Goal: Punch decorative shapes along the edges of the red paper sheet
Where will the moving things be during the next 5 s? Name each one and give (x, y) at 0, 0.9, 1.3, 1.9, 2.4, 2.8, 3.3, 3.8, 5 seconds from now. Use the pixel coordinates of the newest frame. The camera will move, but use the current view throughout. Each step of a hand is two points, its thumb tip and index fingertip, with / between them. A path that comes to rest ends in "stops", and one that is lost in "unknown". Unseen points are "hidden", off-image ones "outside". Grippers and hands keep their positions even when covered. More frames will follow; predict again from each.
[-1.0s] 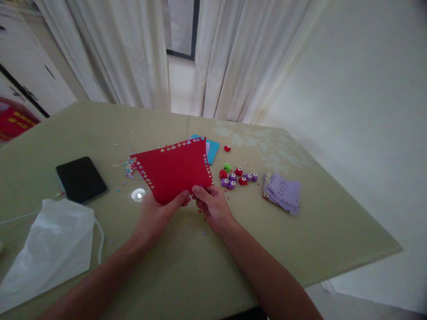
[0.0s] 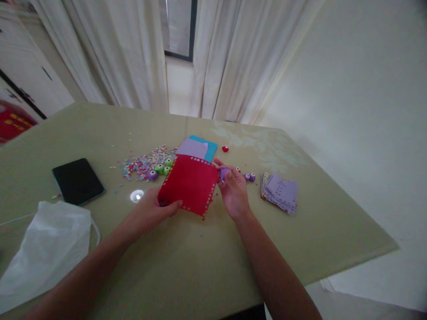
red paper sheet: (190, 184) (184, 168) (166, 167) (158, 174) (163, 172) (167, 174) (167, 175) (169, 178) (174, 179)
purple craft punch: (224, 173) (214, 178) (203, 183) (196, 194) (187, 198) (189, 198) (190, 198) (192, 194) (195, 194)
left hand: (185, 202)/(177, 205) (182, 193)/(179, 180) (182, 190)/(179, 195) (173, 184)/(172, 195) (174, 184)/(176, 190) (177, 187)/(175, 194) (177, 187)/(174, 195) (179, 188)/(175, 198) (184, 192)/(180, 199)
right hand: (226, 170)/(219, 169) (217, 171)/(212, 172) (205, 179)/(200, 178) (194, 194)/(186, 187) (178, 202)/(176, 198) (177, 205)/(180, 203) (180, 204)/(179, 204) (188, 195)/(189, 201) (192, 190)/(193, 200)

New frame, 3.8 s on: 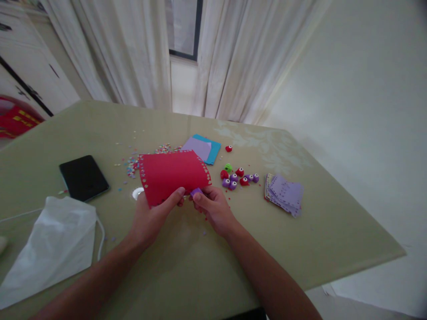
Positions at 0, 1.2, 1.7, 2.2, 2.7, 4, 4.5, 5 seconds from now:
red paper sheet: (173, 176) (179, 178) (178, 175) (180, 175) (175, 169) (171, 164) (175, 165) (172, 166)
purple craft punch: (196, 193) (199, 193) (199, 192) (199, 193) (230, 174) (214, 181) (193, 199) (196, 196)
left hand: (184, 187)/(180, 197) (188, 191)/(184, 197) (188, 191)/(185, 199) (189, 191)/(185, 198) (186, 190)/(179, 199) (181, 183)/(178, 186) (182, 186)/(178, 195) (183, 187)/(179, 185)
right hand: (193, 194)/(193, 200) (197, 189)/(197, 200) (196, 188)/(196, 200) (194, 190)/(197, 201) (240, 168)/(223, 172) (213, 176)/(207, 175) (180, 204)/(188, 211) (186, 200)/(187, 202)

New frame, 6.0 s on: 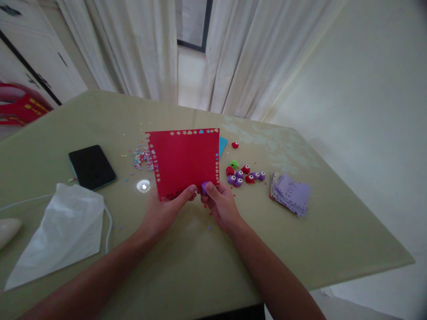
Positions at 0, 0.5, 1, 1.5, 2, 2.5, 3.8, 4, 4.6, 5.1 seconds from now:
red paper sheet: (185, 163) (186, 163) (187, 163) (177, 161) (200, 176) (183, 158) (177, 151) (181, 156) (183, 163) (185, 165)
purple craft punch: (206, 188) (205, 187) (205, 188) (221, 178) (233, 171) (223, 179) (211, 183) (206, 187) stops
left hand: (196, 185)/(192, 189) (197, 186)/(192, 189) (197, 186)/(193, 190) (194, 184)/(189, 189) (196, 193)/(192, 193) (196, 186)/(192, 191) (181, 176)/(177, 188) (184, 176)/(181, 190) (194, 186)/(188, 194) (195, 186)/(189, 192)
right hand: (206, 182)/(203, 191) (205, 183)/(204, 192) (204, 183)/(203, 194) (228, 170)/(218, 177) (233, 166)/(225, 167) (222, 177)/(216, 168) (217, 173)/(202, 185) (209, 181)/(196, 194) (208, 183)/(205, 197) (211, 181)/(208, 197)

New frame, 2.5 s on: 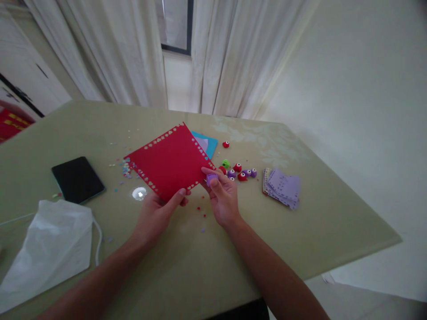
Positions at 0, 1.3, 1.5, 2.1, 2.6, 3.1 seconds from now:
red paper sheet: (171, 163) (165, 156) (169, 160) (171, 168) (173, 169) (176, 168)
purple craft punch: (211, 180) (201, 185) (195, 189) stops
left hand: (186, 189)/(184, 194) (170, 180)/(168, 193) (173, 180)/(172, 195) (184, 189)/(179, 197) (185, 189)/(180, 196) (189, 191)/(183, 200)
right hand: (210, 178)/(205, 169) (206, 174)/(193, 187) (198, 182)/(187, 197) (197, 185)/(197, 199) stops

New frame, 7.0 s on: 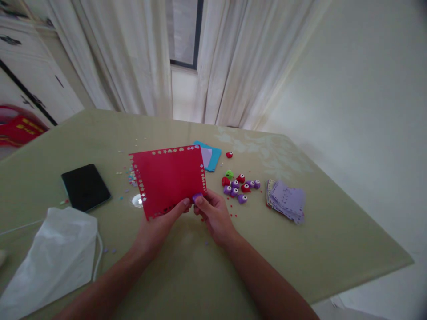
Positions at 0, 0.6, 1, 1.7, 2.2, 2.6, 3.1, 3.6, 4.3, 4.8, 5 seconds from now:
red paper sheet: (169, 179) (174, 180) (167, 176) (183, 184) (181, 180) (176, 181) (170, 181) (178, 184) stops
purple craft punch: (197, 198) (197, 200) (201, 196) (214, 187) (208, 192) (206, 195) (195, 205) (197, 201) stops
left hand: (189, 197)/(185, 198) (191, 198)/(187, 198) (188, 197)/(183, 198) (180, 206)/(174, 215) (183, 193)/(178, 194) (184, 194)/(183, 193) (181, 191)/(179, 191) (187, 196)/(185, 195) (190, 198)/(185, 200) stops
right hand: (193, 197)/(192, 199) (193, 196)/(195, 201) (200, 193)/(197, 198) (218, 182)/(211, 182) (204, 193)/(202, 186) (202, 198)/(199, 188) (185, 206)/(187, 207) (191, 204)/(192, 210) (197, 198)/(196, 203) stops

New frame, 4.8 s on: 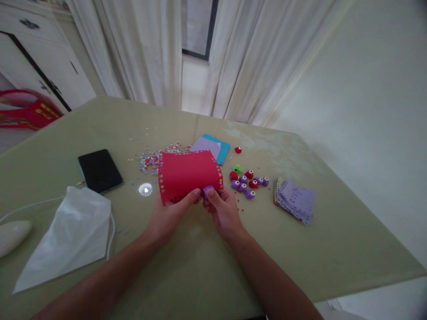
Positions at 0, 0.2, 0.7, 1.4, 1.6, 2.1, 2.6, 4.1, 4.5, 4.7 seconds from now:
red paper sheet: (189, 175) (190, 175) (189, 171) (202, 181) (206, 167) (194, 158) (169, 164) (181, 165) (185, 167) (185, 167)
purple craft punch: (208, 191) (208, 190) (207, 191) (230, 175) (233, 175) (218, 185) (203, 193) (206, 198) (209, 193) (208, 192)
left hand: (200, 188)/(195, 188) (199, 188)/(195, 190) (199, 188)/(196, 186) (204, 200)/(200, 193) (197, 184)/(194, 185) (197, 187)/(194, 193) (186, 178)/(185, 181) (192, 185)/(188, 190) (195, 186)/(188, 195) (197, 187)/(189, 195)
right hand: (207, 189)/(203, 195) (206, 188)/(204, 196) (201, 192)/(202, 198) (236, 171)/(226, 172) (234, 173)/(229, 169) (216, 186)/(212, 178) (196, 194)/(197, 196) (199, 207)/(195, 200) (204, 196)/(203, 196) (205, 193)/(203, 196)

